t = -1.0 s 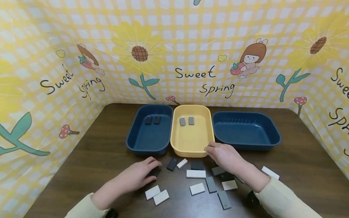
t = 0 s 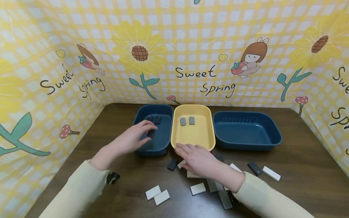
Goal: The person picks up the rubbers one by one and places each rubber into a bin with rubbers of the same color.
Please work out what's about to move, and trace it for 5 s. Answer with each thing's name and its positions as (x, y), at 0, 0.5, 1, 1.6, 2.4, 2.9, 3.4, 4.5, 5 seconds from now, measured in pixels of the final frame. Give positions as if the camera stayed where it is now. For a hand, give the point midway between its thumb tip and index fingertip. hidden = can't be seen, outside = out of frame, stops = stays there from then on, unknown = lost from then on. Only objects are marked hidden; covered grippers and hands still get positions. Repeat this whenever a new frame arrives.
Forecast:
black rubber: (152, 133) (159, 113) (167, 116) (167, 118) stops
left hand: (149, 134) (156, 115) (162, 118) (160, 121) (155, 113) (146, 125) (157, 148) (168, 167) (169, 166)
right hand: (172, 157) (171, 157) (171, 158) (171, 157) (171, 157) (172, 157) (192, 151) (199, 154) (198, 154)

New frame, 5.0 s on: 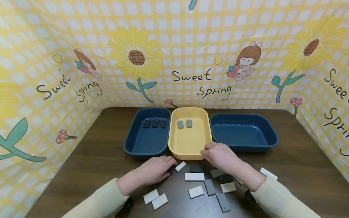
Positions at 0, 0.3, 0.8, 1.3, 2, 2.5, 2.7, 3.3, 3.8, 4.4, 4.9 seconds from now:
black rubber: (172, 170) (171, 170) (165, 174) (154, 165) (141, 134) stops
left hand: (167, 169) (166, 169) (162, 172) (152, 164) (138, 134) (139, 134) (139, 134) (140, 134) (140, 134) (140, 137) (142, 146)
right hand: (196, 156) (196, 157) (195, 156) (195, 156) (166, 158) (161, 159) (161, 158) (162, 158) (162, 158) (157, 173) (157, 202)

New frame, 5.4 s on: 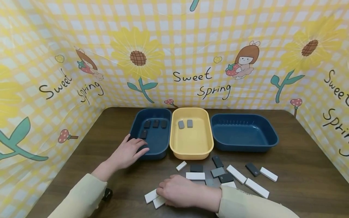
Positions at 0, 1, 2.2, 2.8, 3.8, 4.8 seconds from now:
white rubber: (160, 202) (166, 186) (221, 126) stops
left hand: (143, 146) (144, 146) (196, 142) (209, 146) unknown
right hand: (159, 198) (165, 183) (218, 128) (218, 128) (216, 127) (194, 136)

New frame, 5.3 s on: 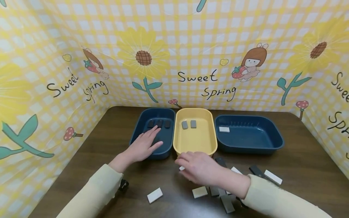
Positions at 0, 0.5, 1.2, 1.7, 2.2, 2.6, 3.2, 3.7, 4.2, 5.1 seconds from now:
white rubber: (155, 195) hidden hidden hidden (186, 162) (214, 135) (229, 128) (226, 134) stops
right hand: (171, 168) (145, 203) (146, 202) (152, 195) (178, 164) (204, 136) (219, 128) (219, 134) (216, 136) (226, 136)

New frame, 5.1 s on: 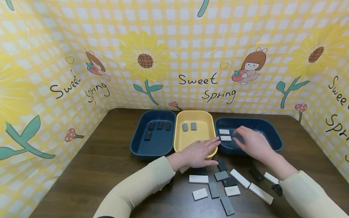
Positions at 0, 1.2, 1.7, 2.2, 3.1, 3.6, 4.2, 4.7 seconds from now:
long white rubber: (240, 178) (236, 175) (237, 174) (237, 174) (235, 138) (228, 139) (226, 144) (227, 145)
right hand: (226, 138) (228, 176) (227, 176) (227, 175) (226, 140) (221, 139) (219, 143) (219, 143)

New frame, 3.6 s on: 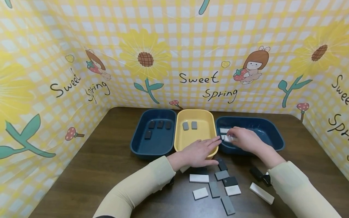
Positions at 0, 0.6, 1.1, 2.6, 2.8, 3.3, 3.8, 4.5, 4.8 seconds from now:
long white rubber: (229, 139) (227, 143) (228, 144) (232, 145) stops
black rubber: (257, 173) hidden hidden (258, 171) (257, 173) (258, 173) (257, 173) (250, 167) (238, 161)
right hand: (222, 139) (220, 142) (220, 143) (247, 171) (248, 173) (248, 175) (247, 175) (239, 168) (226, 162)

